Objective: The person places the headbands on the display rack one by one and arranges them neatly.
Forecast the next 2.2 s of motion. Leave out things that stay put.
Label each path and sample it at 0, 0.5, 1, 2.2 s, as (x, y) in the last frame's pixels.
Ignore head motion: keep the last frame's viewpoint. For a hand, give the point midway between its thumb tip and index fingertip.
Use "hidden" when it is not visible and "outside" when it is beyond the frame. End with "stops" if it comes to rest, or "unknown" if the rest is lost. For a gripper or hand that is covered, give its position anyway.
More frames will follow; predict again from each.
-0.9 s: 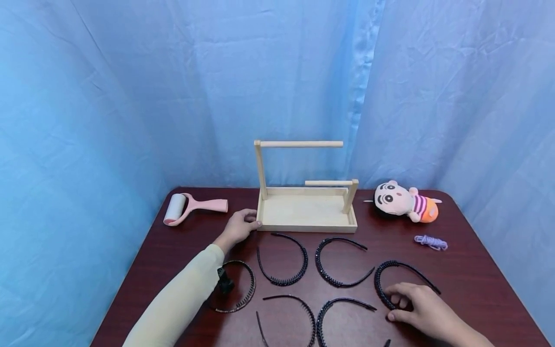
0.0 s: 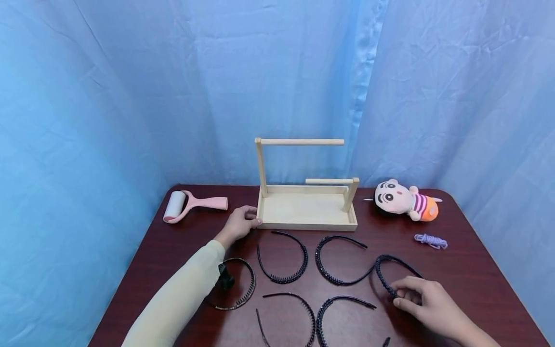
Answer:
black toothed headband: (378, 269) (390, 259) (400, 235) (376, 144)
right hand: (392, 292) (404, 271) (413, 253) (381, 171)

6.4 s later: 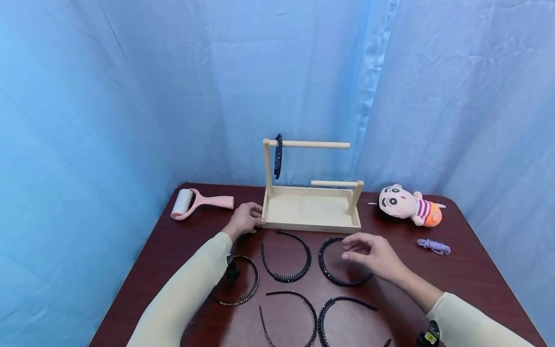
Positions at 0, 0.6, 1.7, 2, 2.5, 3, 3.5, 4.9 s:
black toothed headband: (322, 259) (322, 259) (322, 259) (322, 259) (321, 260) (333, 249) (366, 235) (383, 141)
right hand: (346, 248) (338, 266) (332, 274) (331, 274) (336, 276) (348, 264) (375, 241) (383, 160)

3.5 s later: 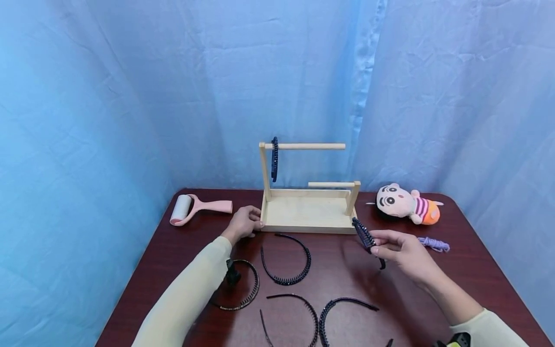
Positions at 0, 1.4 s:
black toothed headband: (363, 234) (375, 140)
right hand: (373, 241) (376, 159)

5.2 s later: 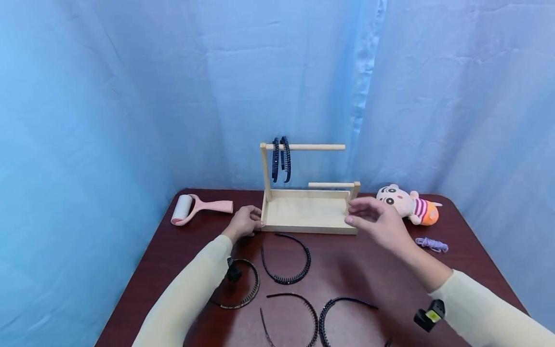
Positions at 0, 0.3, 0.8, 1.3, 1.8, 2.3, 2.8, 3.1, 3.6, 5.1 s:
black toothed headband: (322, 324) (322, 324) (322, 324) (322, 324) (322, 324) (322, 323) (323, 321) (323, 316) (318, 309) (365, 223)
right hand: (350, 211) (357, 243) (352, 299) (344, 331) (340, 341) (337, 341) (337, 343) (339, 342) (340, 336) (368, 241)

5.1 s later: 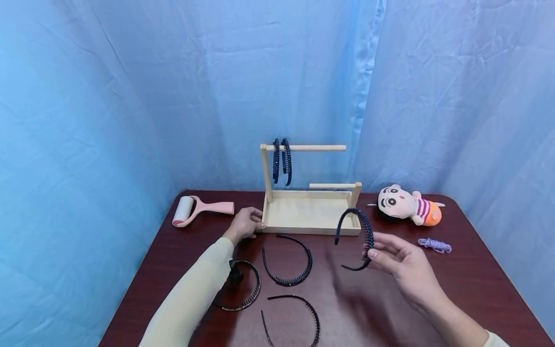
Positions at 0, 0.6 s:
black toothed headband: (366, 224) (377, 161)
right hand: (370, 242) (379, 186)

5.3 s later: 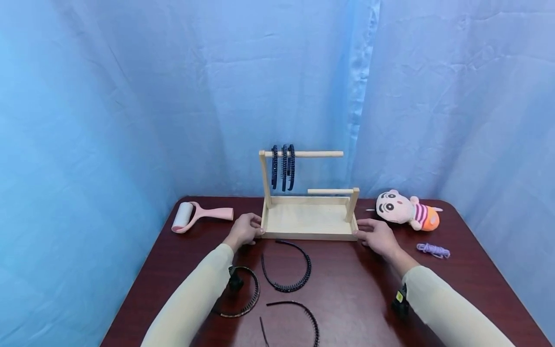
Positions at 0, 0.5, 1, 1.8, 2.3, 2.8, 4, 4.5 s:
dark headband with gold trim: (257, 294) (257, 294) (257, 294) (257, 294) (257, 293) (256, 291) (255, 247) (287, 221)
left hand: (268, 224) (266, 227) (251, 254) (252, 301) (253, 305) (254, 307) (254, 272) (287, 244)

